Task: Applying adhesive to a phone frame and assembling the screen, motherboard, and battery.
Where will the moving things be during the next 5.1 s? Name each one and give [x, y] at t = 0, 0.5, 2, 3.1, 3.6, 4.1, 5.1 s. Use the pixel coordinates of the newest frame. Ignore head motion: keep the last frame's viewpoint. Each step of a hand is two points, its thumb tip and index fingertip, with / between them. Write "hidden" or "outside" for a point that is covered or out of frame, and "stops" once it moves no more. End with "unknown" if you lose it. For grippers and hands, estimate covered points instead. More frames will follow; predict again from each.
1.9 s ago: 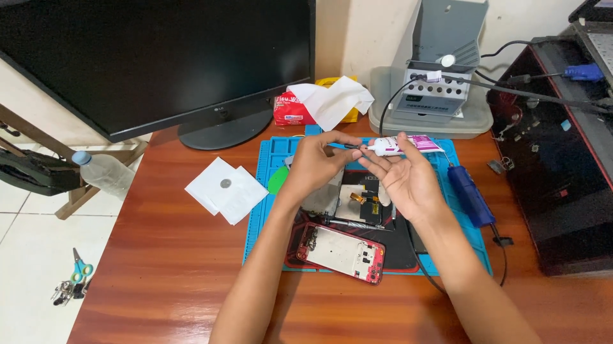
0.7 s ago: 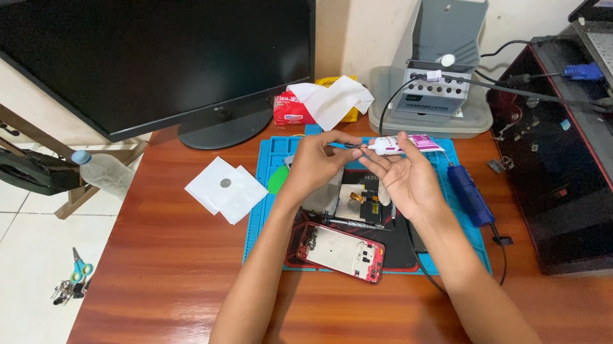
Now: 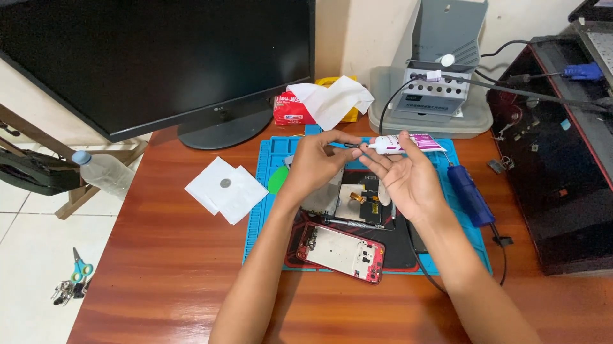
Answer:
left hand: [358, 153]/[360, 139] [358, 153]/[360, 139] [358, 154]/[360, 139] [357, 152]/[358, 138] [357, 144]/[358, 127] [364, 141]/[373, 127] [366, 141]/[374, 128]

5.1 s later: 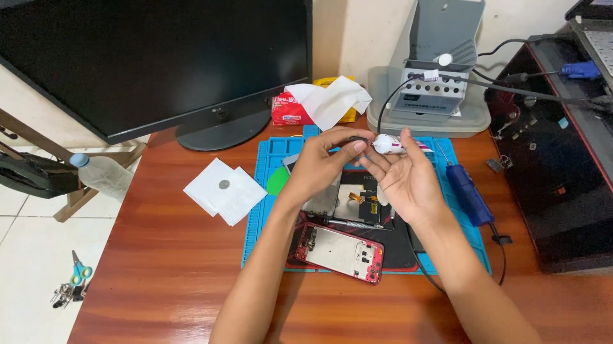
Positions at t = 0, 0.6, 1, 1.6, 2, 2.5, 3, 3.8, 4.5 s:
white and purple glue tube: [399, 144] [399, 144] [400, 144] [399, 144] [400, 144] [400, 144] [406, 142] stops
right hand: [408, 129]/[379, 134] [407, 129]/[378, 134] [410, 129]/[380, 134] [410, 127]/[381, 135] [410, 128]/[380, 134] [409, 128]/[380, 134] [415, 128]/[385, 134] [420, 124]/[385, 130] [420, 124]/[384, 130]

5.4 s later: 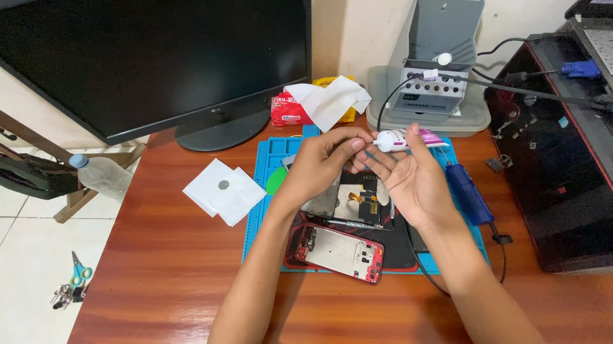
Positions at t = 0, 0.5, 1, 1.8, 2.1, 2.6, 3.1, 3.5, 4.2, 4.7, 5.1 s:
white and purple glue tube: [408, 140] [409, 139] [410, 138] [411, 138] [409, 139] [410, 139] [420, 134] [421, 134] [409, 140] [395, 145] [384, 155]
grey phone frame with black rim: [323, 197] [323, 197] [323, 197] [323, 197] [323, 197] [323, 197] [323, 197] [323, 197] [323, 197] [323, 197] [328, 184]
left hand: [360, 140]/[372, 135] [361, 141]/[371, 136] [360, 141]/[371, 135] [358, 139]/[370, 136] [359, 140]/[370, 136] [359, 140]/[369, 136] [356, 139]/[367, 135] [357, 139]/[366, 134] [360, 150]/[367, 119] [336, 156]/[314, 152] [331, 188]/[313, 159]
right hand: [417, 126]/[384, 134] [418, 125]/[383, 133] [418, 125]/[383, 132] [418, 125]/[384, 129] [418, 125]/[385, 130] [419, 126]/[384, 131] [418, 127]/[397, 121] [419, 128]/[400, 119] [389, 142]/[382, 128] [380, 149]/[374, 147] [374, 155]/[382, 151]

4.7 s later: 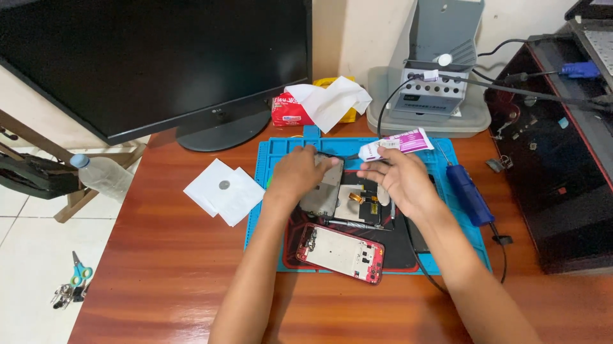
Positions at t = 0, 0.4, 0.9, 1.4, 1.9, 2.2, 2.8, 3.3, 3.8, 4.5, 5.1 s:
white and purple glue tube: [396, 145] [385, 155] [357, 156] [358, 159] [352, 156] stops
grey phone frame with black rim: [323, 188] [329, 184] [305, 142] [313, 143] [333, 153] [277, 139] [264, 139] [270, 143] [274, 144] [305, 143] [313, 149]
phone screen with orange flex cable: [358, 201] [358, 201] [358, 201] [358, 201] [358, 201] [358, 201] [337, 201] [343, 202] [362, 194] [398, 122] [404, 117]
left hand: [336, 156]/[314, 153] [331, 188]/[313, 159] [313, 131]/[313, 121] [319, 136]/[318, 124] [344, 129]/[331, 115] [284, 115]/[300, 99] [286, 107]/[284, 95] [294, 108]/[288, 96] [295, 109]/[292, 99] [282, 101]/[305, 90] [291, 105]/[314, 98]
right hand: [380, 149]/[375, 148] [375, 155]/[383, 152] [363, 157]/[365, 145] [358, 150]/[358, 148] [343, 161]/[343, 151] [330, 172]/[333, 173] [349, 205]/[349, 191] [339, 211]/[343, 183] [362, 184]/[359, 173] [423, 104]/[388, 109] [384, 138]/[416, 92]

